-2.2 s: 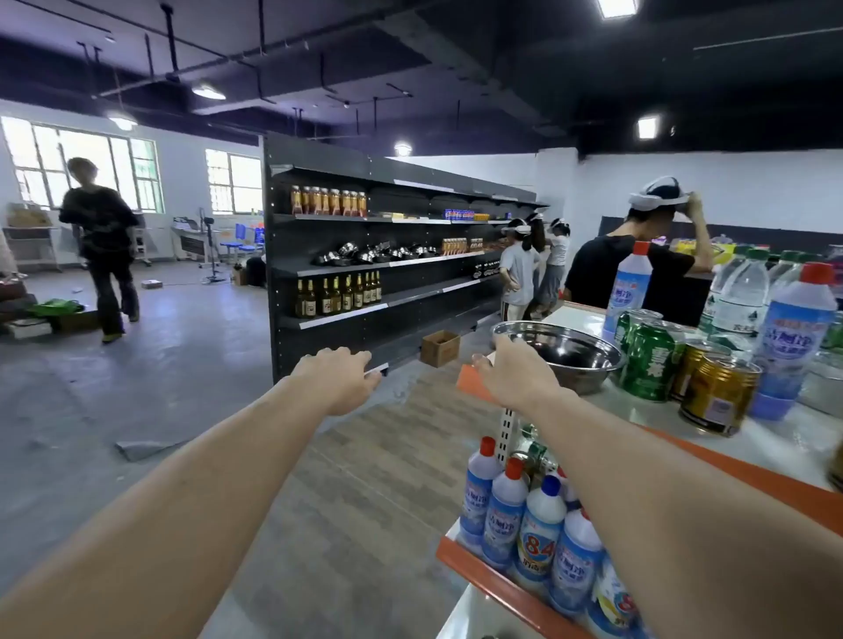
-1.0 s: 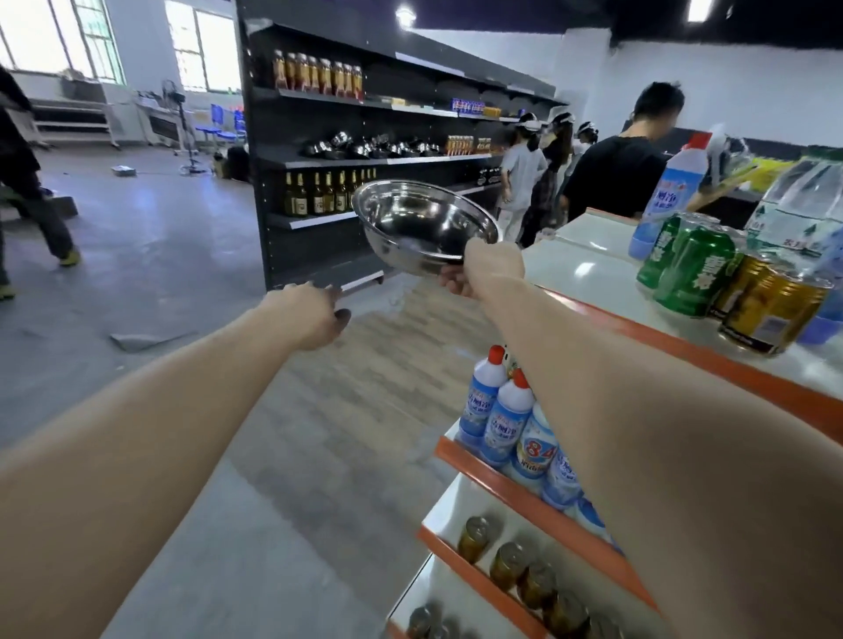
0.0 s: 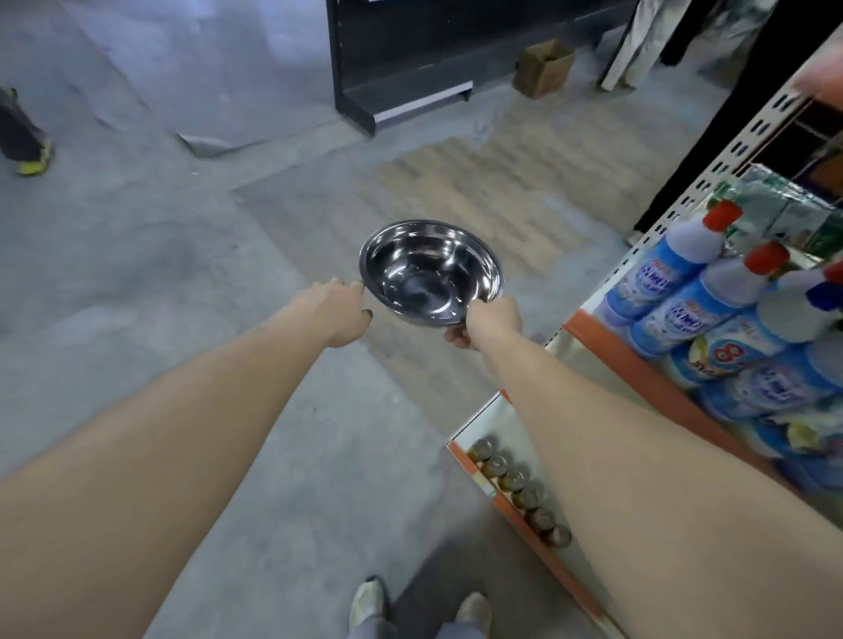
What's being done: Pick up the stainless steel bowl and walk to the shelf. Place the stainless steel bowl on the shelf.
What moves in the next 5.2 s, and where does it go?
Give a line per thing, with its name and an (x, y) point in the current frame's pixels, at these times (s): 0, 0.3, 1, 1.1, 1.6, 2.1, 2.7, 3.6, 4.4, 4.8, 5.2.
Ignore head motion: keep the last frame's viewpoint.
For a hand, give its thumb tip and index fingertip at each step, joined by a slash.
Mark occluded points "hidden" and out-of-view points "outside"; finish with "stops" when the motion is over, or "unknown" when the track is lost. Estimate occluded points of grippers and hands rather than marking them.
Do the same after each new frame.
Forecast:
stainless steel bowl: (431, 271) (431, 258) (429, 168) (431, 156) (425, 89) (441, 19) outside outside outside outside outside
left hand: (365, 307)/(353, 284) (351, 285)/(342, 267) (364, 160)/(352, 152) (371, 148)/(361, 139) (367, 81)/(360, 76) (394, 21)/(388, 19) outside outside outside outside outside
right hand: (477, 316)/(473, 307) (471, 306)/(468, 296) (462, 198)/(457, 197) (463, 184)/(455, 183) (453, 110)/(447, 114) (464, 38)/(459, 44) outside/(479, 6) outside outside outside outside

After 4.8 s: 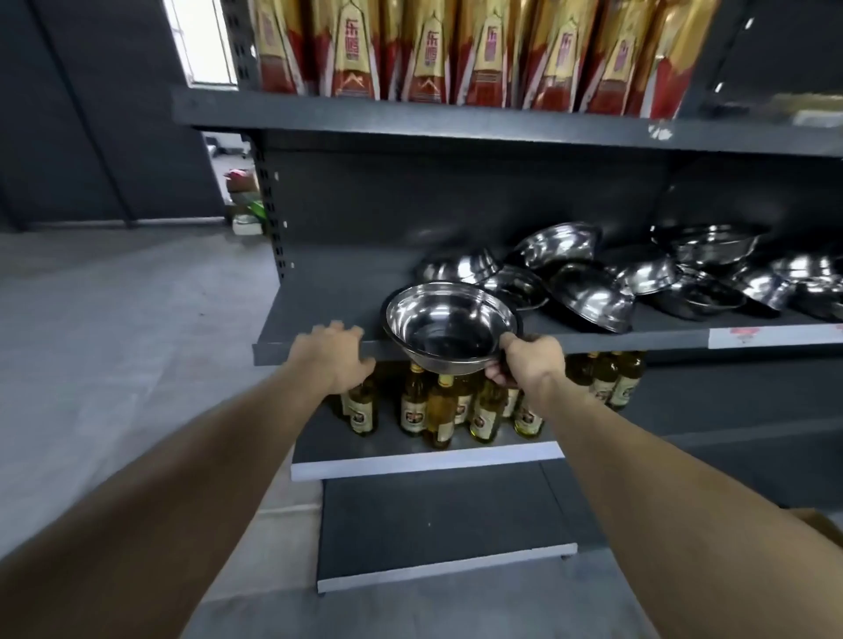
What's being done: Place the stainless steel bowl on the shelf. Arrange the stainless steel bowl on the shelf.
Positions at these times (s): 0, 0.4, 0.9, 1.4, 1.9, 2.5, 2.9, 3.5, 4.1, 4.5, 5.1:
stainless steel bowl: (450, 325) (389, 293) (354, 291) stops
stainless steel bowl: (458, 269) (458, 269) (458, 269) (458, 269) (458, 269) (454, 274) (459, 272) (462, 226) (474, 242) (477, 249) (469, 249)
left hand: (374, 357)/(358, 333) (308, 304)/(294, 296) (290, 294)/(282, 290) (316, 276)/(308, 270) (400, 266)/(390, 263) (433, 242)/(415, 257) (442, 244)/(437, 266) (430, 202)/(414, 208) (432, 205)/(424, 223) (452, 248)/(419, 230) (380, 253)/(356, 253)
right hand: (506, 343)/(496, 353) (433, 307)/(429, 319) (393, 308)/(386, 314) (398, 285)/(396, 310) (471, 259)/(473, 263) (482, 243)/(489, 262) (481, 240)/(489, 267) (491, 220)/(510, 215) (530, 220)/(514, 232) (512, 256)/(510, 253) (503, 260)/(505, 256)

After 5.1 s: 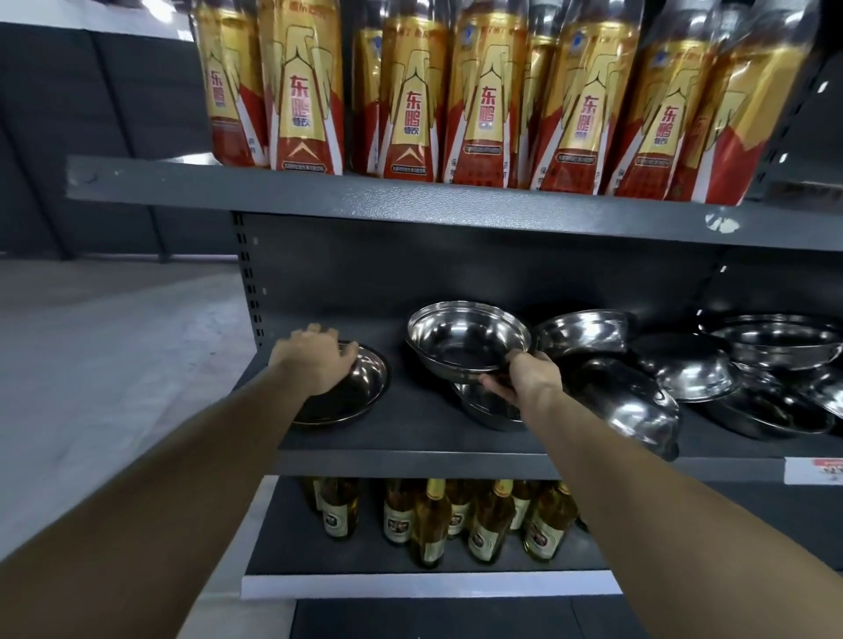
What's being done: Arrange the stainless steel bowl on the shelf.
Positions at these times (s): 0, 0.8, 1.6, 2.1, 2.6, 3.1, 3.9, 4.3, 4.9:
stainless steel bowl: (468, 339) (327, 376) (324, 387) stops
stainless steel bowl: (491, 402) (491, 402) (491, 402) (501, 381) (511, 386) stops
left hand: (354, 342)/(329, 337) (262, 345)/(244, 363) (383, 338)/(368, 342) (469, 361)/(455, 358) (487, 370)/(469, 366) (470, 377)/(445, 373) (508, 364)/(486, 361) (529, 342)/(504, 342) (541, 348)/(516, 338)
right hand: (507, 359)/(510, 351) (370, 385)/(367, 394) (443, 373)/(449, 377) (541, 396)/(543, 413) (545, 409)/(539, 435) (527, 408)/(520, 429) (593, 357)/(579, 376) (627, 310)/(615, 326) (611, 311)/(603, 325)

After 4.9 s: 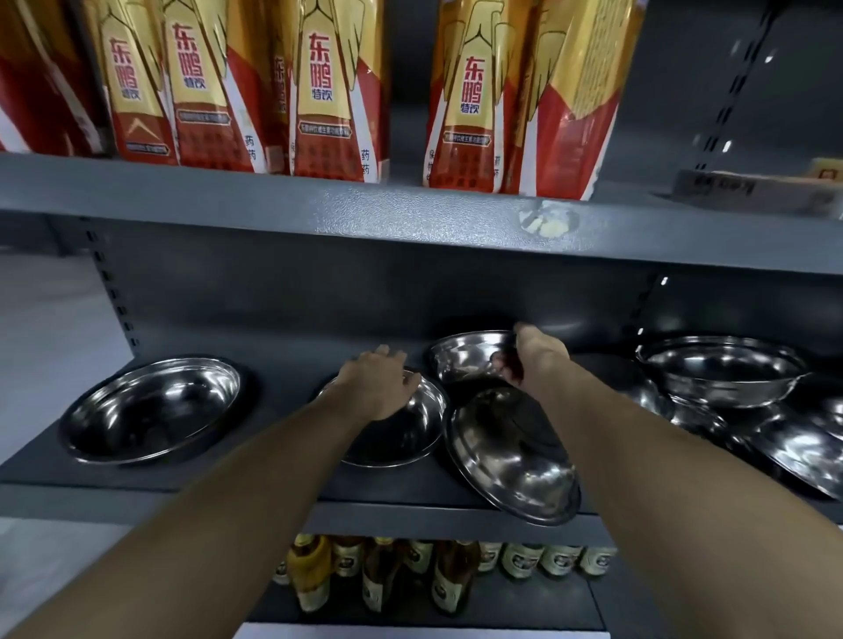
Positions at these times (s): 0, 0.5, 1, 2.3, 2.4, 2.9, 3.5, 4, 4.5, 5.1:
stainless steel bowl: (476, 356) (483, 361) (409, 333) (158, 400) (163, 401) (156, 408) stops
stainless steel bowl: (512, 453) (512, 453) (512, 453) (512, 453) (512, 453) (512, 453) (512, 453) (512, 453) (534, 457) (537, 416)
left hand: (416, 373)/(398, 359) (412, 370)/(391, 361) (305, 366)/(288, 352) outside (8, 420)/(5, 405) (106, 399)/(103, 382) (317, 416)/(318, 396) (454, 433)/(437, 422) (520, 425)/(481, 407) (520, 390)/(475, 360)
right hand: (510, 330)/(501, 347) (528, 343)/(510, 354) (442, 351)/(423, 365) (178, 432)/(168, 433) (182, 434)/(178, 437) (233, 420)/(224, 432) (469, 421)/(468, 427) (609, 452)/(605, 474) (586, 442)/(588, 496) (594, 405)/(581, 432)

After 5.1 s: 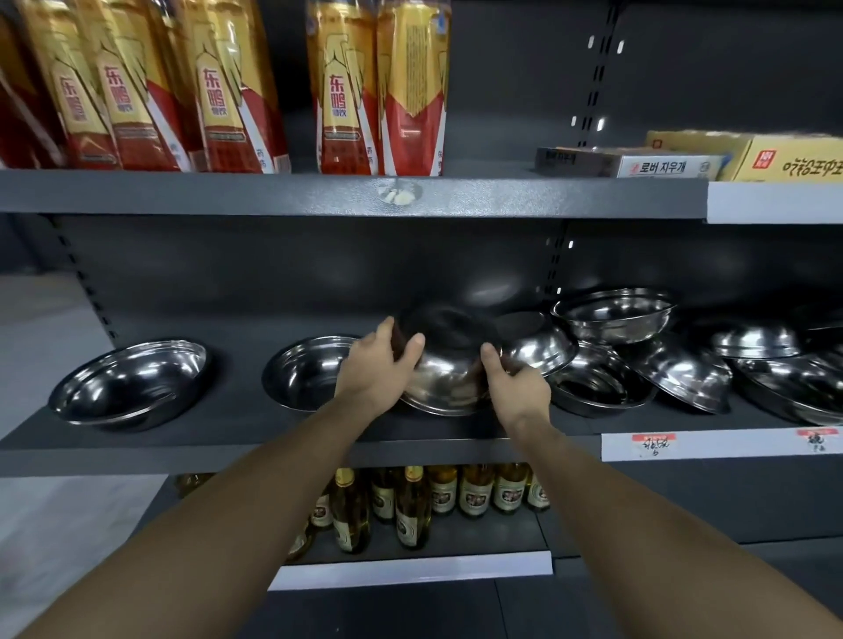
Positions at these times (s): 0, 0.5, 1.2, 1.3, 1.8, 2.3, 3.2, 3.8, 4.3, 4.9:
stainless steel bowl: (447, 358) (438, 339) (441, 354) (445, 349) (356, 339) (325, 373) stops
left hand: (420, 334)/(392, 316) (372, 294)/(366, 310) (381, 342)/(358, 324) (355, 344)/(343, 331) (239, 356)/(226, 355) (207, 371)/(200, 372) (339, 364)/(336, 368) (458, 366)/(445, 356) (539, 347)/(522, 342) (522, 340)/(504, 337)
right hand: (487, 344)/(485, 370) (494, 355)/(497, 329) (491, 368)/(486, 375) (489, 364)/(484, 372) (394, 363)/(400, 360) (357, 391)/(354, 389) (458, 397)/(451, 397) (564, 374)/(563, 379) (634, 325)/(629, 347) (641, 320)/(628, 336)

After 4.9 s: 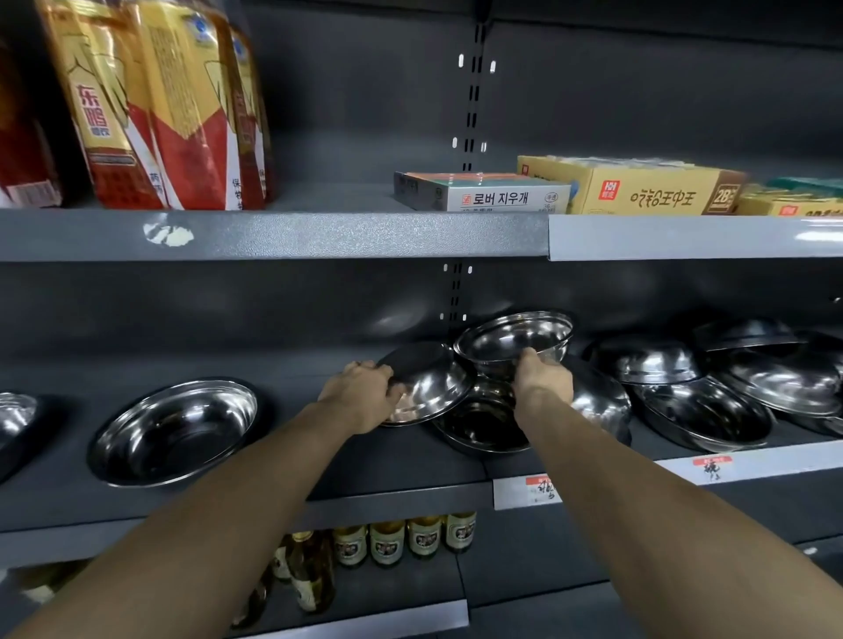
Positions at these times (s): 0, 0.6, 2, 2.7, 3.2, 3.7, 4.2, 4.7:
stainless steel bowl: (514, 343) (499, 335) (183, 417) (174, 432) stops
stainless steel bowl: (421, 382) (421, 382) (421, 382) (421, 382) (421, 382) (414, 384) (416, 384) (406, 375)
left hand: (402, 381)/(390, 376) (383, 369)/(371, 361) (54, 429)/(39, 426) (119, 421)/(118, 413) (276, 407)/(266, 405) (369, 403)/(354, 401) (383, 373)/(367, 384) (374, 368)/(362, 376)
right hand: (531, 353)/(522, 369) (554, 354)/(559, 352) (243, 393)/(246, 410) (243, 427)/(275, 418) (363, 404)/(371, 406) (420, 380)/(442, 377) (417, 369)/(438, 378) (408, 372)/(436, 367)

